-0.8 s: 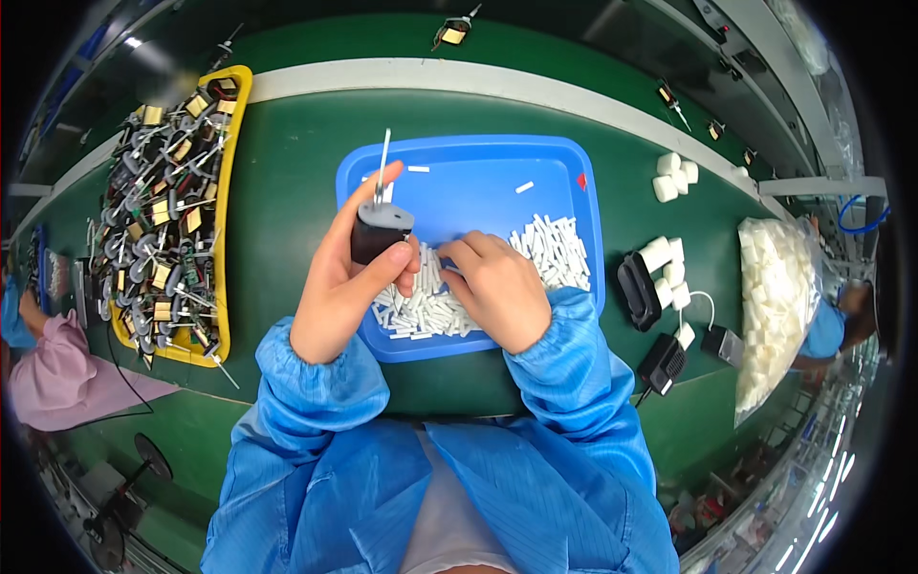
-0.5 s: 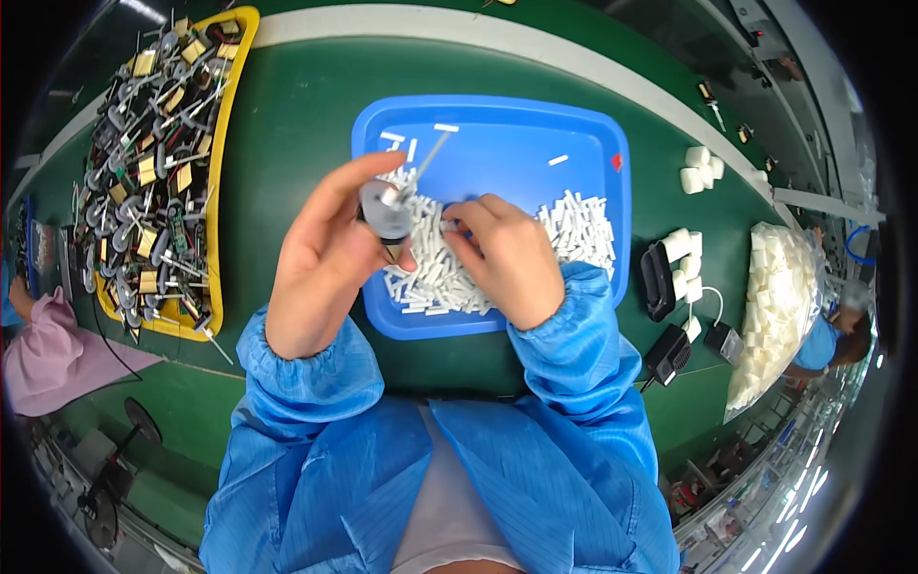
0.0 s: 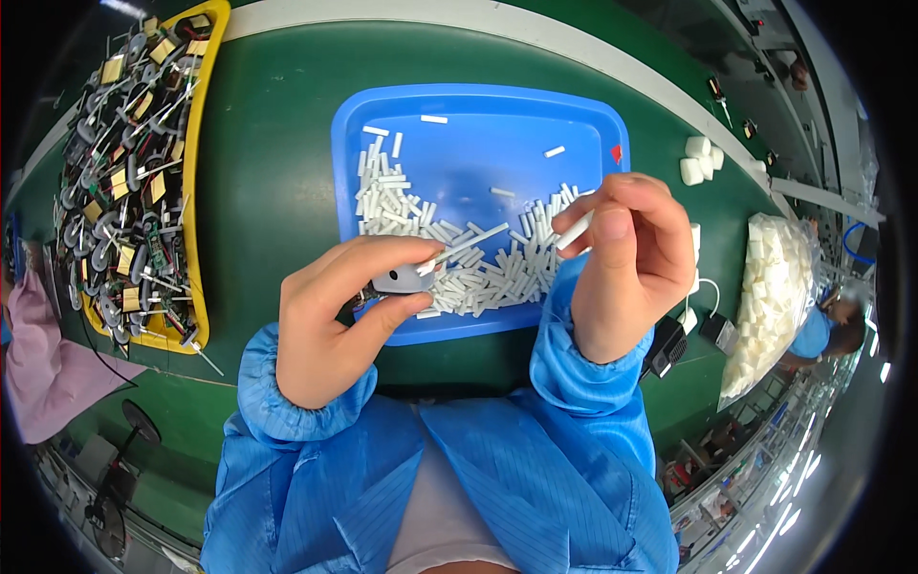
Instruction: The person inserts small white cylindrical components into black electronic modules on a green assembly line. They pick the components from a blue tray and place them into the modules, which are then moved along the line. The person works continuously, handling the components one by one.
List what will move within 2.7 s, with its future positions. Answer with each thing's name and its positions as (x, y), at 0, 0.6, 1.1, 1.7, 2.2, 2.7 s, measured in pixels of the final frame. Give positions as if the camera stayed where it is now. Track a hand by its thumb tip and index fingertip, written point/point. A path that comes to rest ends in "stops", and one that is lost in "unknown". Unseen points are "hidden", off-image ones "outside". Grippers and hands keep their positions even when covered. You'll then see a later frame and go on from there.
black electronic module with grey cap and thin rod: (402, 278) (435, 314) (464, 320) (492, 310) (514, 302) outside
small white cylindrical sleeve: (575, 230) (562, 266) (530, 309) (540, 289) (567, 277) outside
left hand: (416, 300)/(424, 249) (447, 334)/(461, 286) (456, 327)/(481, 292) (467, 310)/(515, 274) (498, 303)/(543, 263) (479, 9)/outside
right hand: (576, 209)/(587, 177) (557, 251)/(586, 231) (532, 317)/(526, 289) (550, 296)/(553, 277) (556, 282)/(559, 277) (624, 201)/(631, 165)

